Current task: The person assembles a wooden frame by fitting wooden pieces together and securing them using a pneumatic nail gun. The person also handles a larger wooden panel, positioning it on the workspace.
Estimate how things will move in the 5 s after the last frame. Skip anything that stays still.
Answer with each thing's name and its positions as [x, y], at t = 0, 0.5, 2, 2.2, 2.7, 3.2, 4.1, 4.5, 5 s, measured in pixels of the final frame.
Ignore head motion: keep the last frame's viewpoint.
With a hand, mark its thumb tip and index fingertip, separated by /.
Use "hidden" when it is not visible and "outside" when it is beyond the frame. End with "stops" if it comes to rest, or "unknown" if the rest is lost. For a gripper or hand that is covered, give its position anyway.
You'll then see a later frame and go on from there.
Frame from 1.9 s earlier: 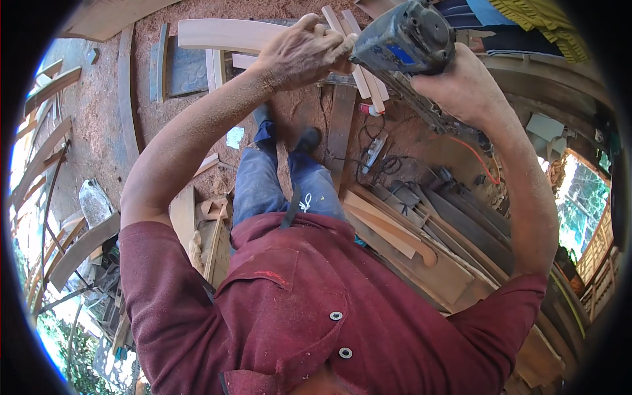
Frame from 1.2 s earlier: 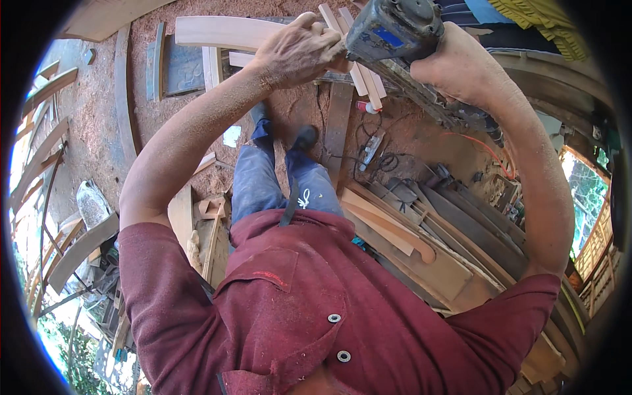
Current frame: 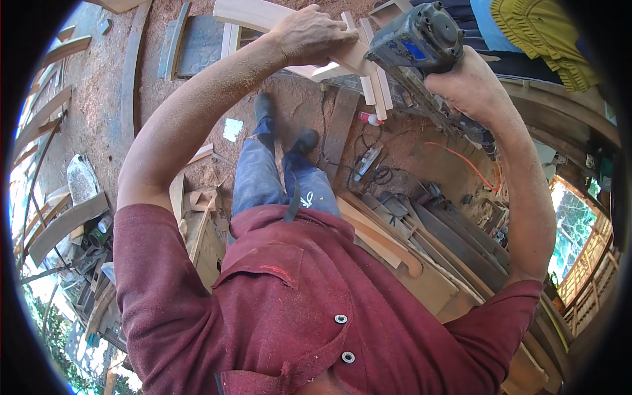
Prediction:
pneumatic nail gun: [420, 45] [416, 44] [401, 73] [407, 72] [394, 62] stops
short curved wooden slat: [291, 28] [289, 29] [289, 39] [289, 40] [303, 31] [295, 32] [189, 88] [246, 70] [275, 46]
long curved wooden rail: [331, 71] [331, 71] hidden [344, 58] [346, 58] [342, 60] [294, 99] [346, 29] [377, 41]
short curved wooden slat: [301, 71] [301, 71] [301, 71] [301, 71] [301, 71] [301, 71] [319, 23] outside outside
left hand: [331, 54]/[342, 41] [330, 56]/[343, 41] [322, 61]/[352, 33] [312, 67]/[350, 36] [316, 61]/[350, 34] [317, 63]/[349, 43] [226, 126]/[251, 106] [276, 92]/[281, 82] [304, 73]/[309, 65]
right hand: [433, 75]/[432, 70] [431, 75]/[428, 69] [400, 91]/[413, 79] [392, 76]/[405, 66] [384, 72]/[399, 62] [336, 76]/[336, 84] [344, 46]/[337, 46] outside [503, 26]/[485, 2]

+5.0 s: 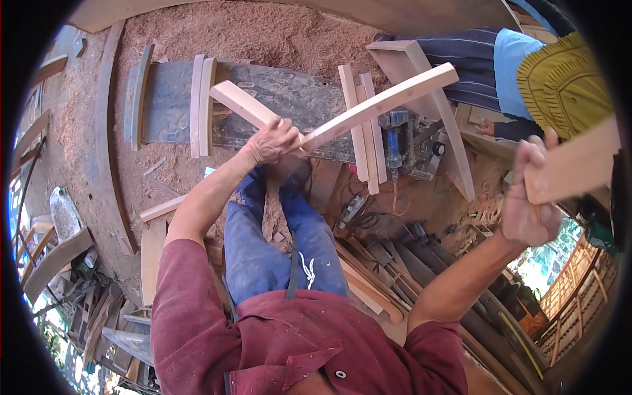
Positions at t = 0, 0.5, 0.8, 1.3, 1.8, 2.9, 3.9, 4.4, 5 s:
short curved wooden slat: [255, 114] [261, 103] [258, 113] [257, 121] [257, 120] [255, 123] [259, 122] [267, 118] [267, 118]
long curved wooden rail: [377, 106] [402, 124] [361, 140] [334, 185] [343, 157] [361, 171] [372, 169] [346, 161] [346, 161]
short curved wooden slat: [578, 163] [533, 57] [443, 51] [462, 80] [355, 103] [312, 117] [312, 117] [325, 114] [240, 190]
left hand: [289, 149]/[296, 141] [295, 140]/[302, 132] [294, 132]/[298, 123] [290, 133]/[293, 124] [295, 138]/[301, 123] [299, 142]/[301, 125] [297, 145]/[304, 117] [289, 138]/[290, 109] [416, 249]/[495, 190]
right hand: [555, 204]/[545, 132] [529, 137]/[493, 71] [470, 121]/[419, 65] [446, 163]/[422, 104] [358, 169]/[351, 150] [314, 143]/[324, 141] [310, 157]/[336, 127] [329, 163]/[339, 152] [422, 240]/[461, 208]

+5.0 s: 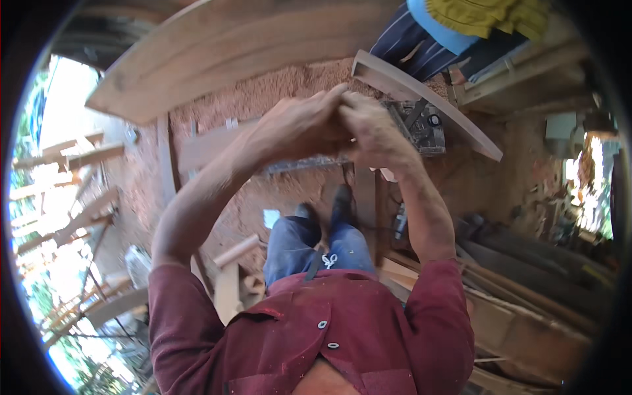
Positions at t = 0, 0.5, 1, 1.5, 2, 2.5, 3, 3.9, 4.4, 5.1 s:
long curved wooden rail: [308, 137] [308, 137] [324, 146] [322, 143] [324, 143] [325, 143] [325, 143] [316, 135] [316, 134] [302, 127]
short curved wooden slat: [232, 145] [240, 148] [244, 131] [243, 132] [244, 130] [246, 130] [245, 132] [257, 131] [261, 136] [253, 153]
left hand: [331, 147]/[343, 82] [287, 144]/[292, 113] [291, 127]/[294, 113] [293, 129]/[290, 117] [297, 133]/[292, 119] [298, 129]/[291, 118] [299, 131]/[291, 117] [297, 137]/[288, 119] [299, 138]/[288, 121] [313, 141]/[306, 129]
right hand: [333, 141]/[329, 105] [310, 142]/[319, 127] [293, 137]/[302, 121] [291, 136]/[299, 121] [293, 138]/[299, 121] [293, 135]/[300, 123] [293, 136]/[303, 124] [310, 157]/[319, 150] [296, 146]/[311, 134] [321, 153]/[331, 132]

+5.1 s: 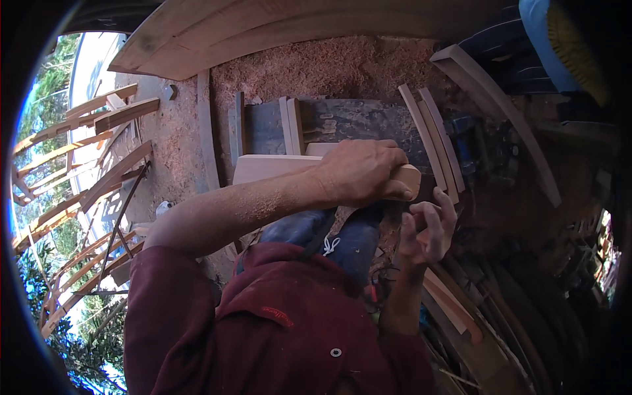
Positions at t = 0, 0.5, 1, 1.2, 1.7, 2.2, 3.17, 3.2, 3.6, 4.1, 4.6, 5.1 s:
long curved wooden rail: [395, 156] [380, 143] [368, 144] [364, 147] [373, 152] [370, 150] [365, 149] [364, 149] [363, 151] [366, 152] [368, 148] hidden
short curved wooden slat: [321, 173] [324, 172] [318, 173] [319, 173] [327, 169] [323, 172] [321, 173] [321, 174] [319, 173] [321, 174] [326, 174] [330, 183]
left hand: [410, 198]/[398, 166] [404, 198]/[392, 166] [403, 192]/[392, 169] [405, 195]/[402, 176] [417, 223]/[425, 186] [382, 207]/[389, 170] [404, 199]/[409, 173] [403, 199]/[408, 174] [402, 199]/[405, 174] [399, 201]/[404, 176] [383, 198]/[386, 156] [402, 184]/[387, 168]
right hand: [413, 209]/[436, 196] [404, 203]/[415, 185] [408, 192]/[416, 177] [410, 197]/[417, 181] [412, 195]/[423, 176] [414, 188]/[417, 173] [412, 191]/[419, 172] [413, 190]/[419, 172] [412, 192]/[421, 173] [414, 188]/[411, 172] [411, 193]/[414, 174] [402, 193]/[406, 176]

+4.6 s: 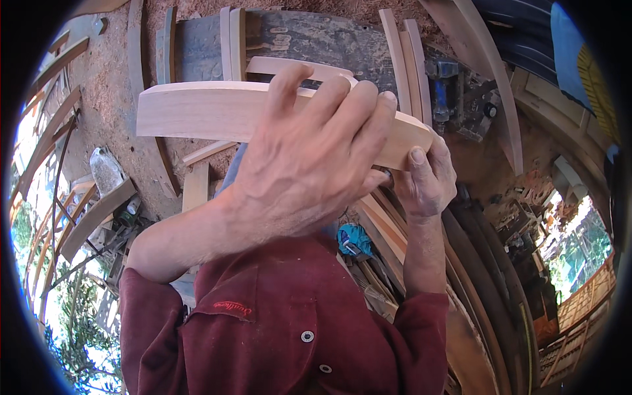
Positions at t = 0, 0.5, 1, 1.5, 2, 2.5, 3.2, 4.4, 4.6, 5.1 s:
long curved wooden rail: [352, 82] hidden hidden hidden [367, 97] [368, 97] [406, 105] hidden hidden hidden
short curved wooden slat: [281, 114] [288, 129] [289, 125] [286, 128] [283, 125] [305, 125] [337, 134] [294, 131] stops
left hand: [369, 161]/[390, 104] [401, 147]/[377, 115] [396, 153]/[377, 121] [383, 152]/[369, 110] [229, 32]/outside [225, 161]/[236, 71] [382, 170]/[378, 118] [377, 166]/[372, 120] stops
right hand: [397, 149]/[412, 131] [387, 148]/[410, 137] [386, 150]/[410, 150] [385, 151]/[407, 153] [387, 154]/[405, 151] [393, 147]/[409, 142] [378, 171]/[408, 155] [389, 170]/[403, 149] stops

